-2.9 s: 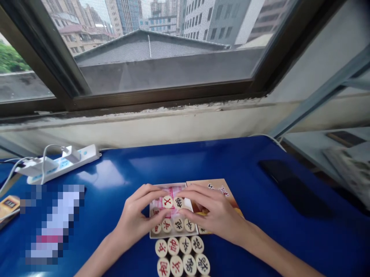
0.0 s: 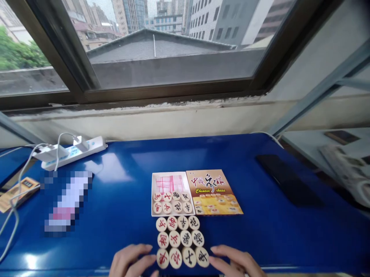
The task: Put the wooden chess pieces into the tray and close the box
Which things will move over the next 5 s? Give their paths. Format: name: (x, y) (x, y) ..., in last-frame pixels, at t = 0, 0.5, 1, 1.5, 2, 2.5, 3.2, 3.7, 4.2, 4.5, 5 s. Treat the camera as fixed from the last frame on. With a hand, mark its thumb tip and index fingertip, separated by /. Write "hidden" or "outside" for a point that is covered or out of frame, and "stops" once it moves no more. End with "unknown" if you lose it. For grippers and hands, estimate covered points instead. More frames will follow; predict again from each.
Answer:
round wooden chess piece, red character: (162, 259) (159, 242) (154, 219) (161, 164) (168, 175) (160, 180) (156, 184) stops
round wooden chess piece, black character: (202, 257) (205, 245) (209, 230) (183, 166) (177, 174) (182, 181) (181, 182) (181, 183) (182, 184) (182, 185) hidden

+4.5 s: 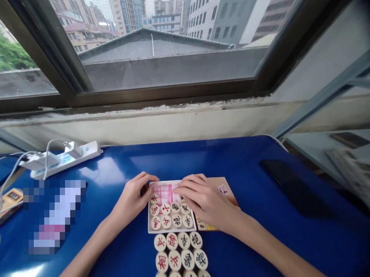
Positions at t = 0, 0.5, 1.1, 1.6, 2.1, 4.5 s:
round wooden chess piece, red character: (161, 275) (161, 275) (161, 275) (161, 275) (161, 275) (152, 236)
round wooden chess piece, black character: (203, 275) (203, 275) (203, 275) (203, 275) (203, 275) (207, 250)
left hand: (152, 185)/(160, 185) (153, 184)/(158, 183) (164, 200)/(161, 210) (164, 201)/(160, 211) (158, 189)/(157, 200) (151, 239)/(151, 245)
right hand: (183, 195)/(173, 197) (183, 197)/(171, 199) (182, 201)/(168, 202) (182, 198)/(170, 199) (183, 194)/(172, 192) (214, 252)/(204, 247)

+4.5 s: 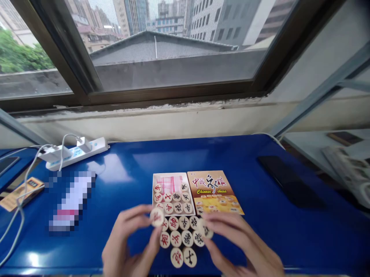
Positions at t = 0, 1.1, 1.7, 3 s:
round wooden chess piece, red character: (157, 217) (170, 184) (164, 189) (167, 188)
round wooden chess piece, black character: (205, 228) (180, 185) (178, 189) (176, 188)
left hand: (157, 214)/(157, 216) (169, 183)/(167, 183) (168, 186)/(166, 185) (155, 171)/(156, 167)
right hand: (210, 226)/(201, 219) (183, 187)/(182, 181) (178, 186)/(174, 186) (196, 172)/(184, 171)

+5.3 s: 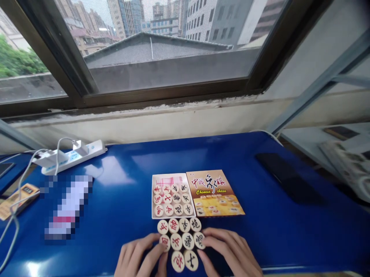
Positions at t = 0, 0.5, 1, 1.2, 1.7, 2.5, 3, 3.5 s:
round wooden chess piece, red character: hidden hidden (152, 226) (173, 181) (166, 177) (168, 180) (159, 177) (157, 181)
round wooden chess piece, black character: hidden hidden (208, 228) (197, 188) (176, 176) (178, 180) (182, 177) (182, 179)

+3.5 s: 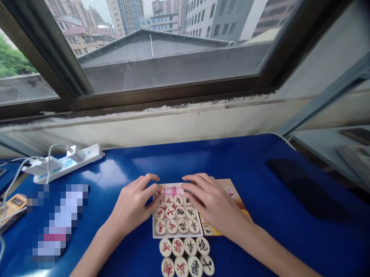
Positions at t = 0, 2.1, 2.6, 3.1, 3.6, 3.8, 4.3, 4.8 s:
round wooden chess piece, red character: (168, 268) (152, 249) (171, 180) (171, 188) (171, 190) (165, 186) (167, 190) (168, 191)
round wooden chess piece, black character: (207, 265) (223, 266) (186, 183) (182, 189) (182, 190) (181, 188) (177, 190) (177, 191)
left hand: (160, 192)/(161, 191) (150, 252)/(150, 241) (171, 187)/(170, 181) (168, 192)/(170, 185) (168, 193)/(169, 187) (164, 188)/(164, 183) (163, 192)/(166, 186) (162, 188)/(166, 187)
right hand: (190, 191)/(182, 190) (227, 270)/(222, 254) (187, 190)/(184, 180) (185, 194)/(179, 185) (186, 195)/(179, 186) (185, 192)/(178, 186) (185, 192)/(177, 188) (185, 192)/(181, 194)

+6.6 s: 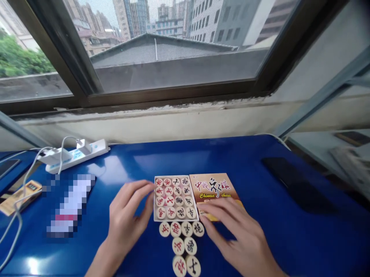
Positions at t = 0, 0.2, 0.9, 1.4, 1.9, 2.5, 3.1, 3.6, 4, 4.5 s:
round wooden chess piece, red character: (165, 229) (165, 229) (164, 231) (163, 212) (172, 184) (172, 185) (173, 190) (162, 200) (160, 206) (161, 210)
round wooden chess piece, black character: (198, 229) (198, 229) (199, 230) (191, 200) (182, 184) (182, 186) (183, 190) (188, 202) (191, 209) (192, 211)
left hand: (149, 194)/(156, 192) (152, 223)/(158, 221) (160, 238)/(164, 236) (172, 205)/(170, 211) (169, 187)/(164, 191) (168, 190)/(170, 188) (171, 195)/(169, 190) (165, 206)/(163, 195) (167, 210)/(168, 207) (159, 197)/(163, 204)
right hand: (206, 213)/(199, 209) (212, 236)/(202, 229) (209, 237)/(200, 236) (199, 208)/(196, 198) (186, 190)/(185, 182) (187, 192)/(186, 185) (185, 194)/(187, 194) (190, 207)/(193, 206) (186, 206)/(182, 213) (188, 198)/(181, 205)

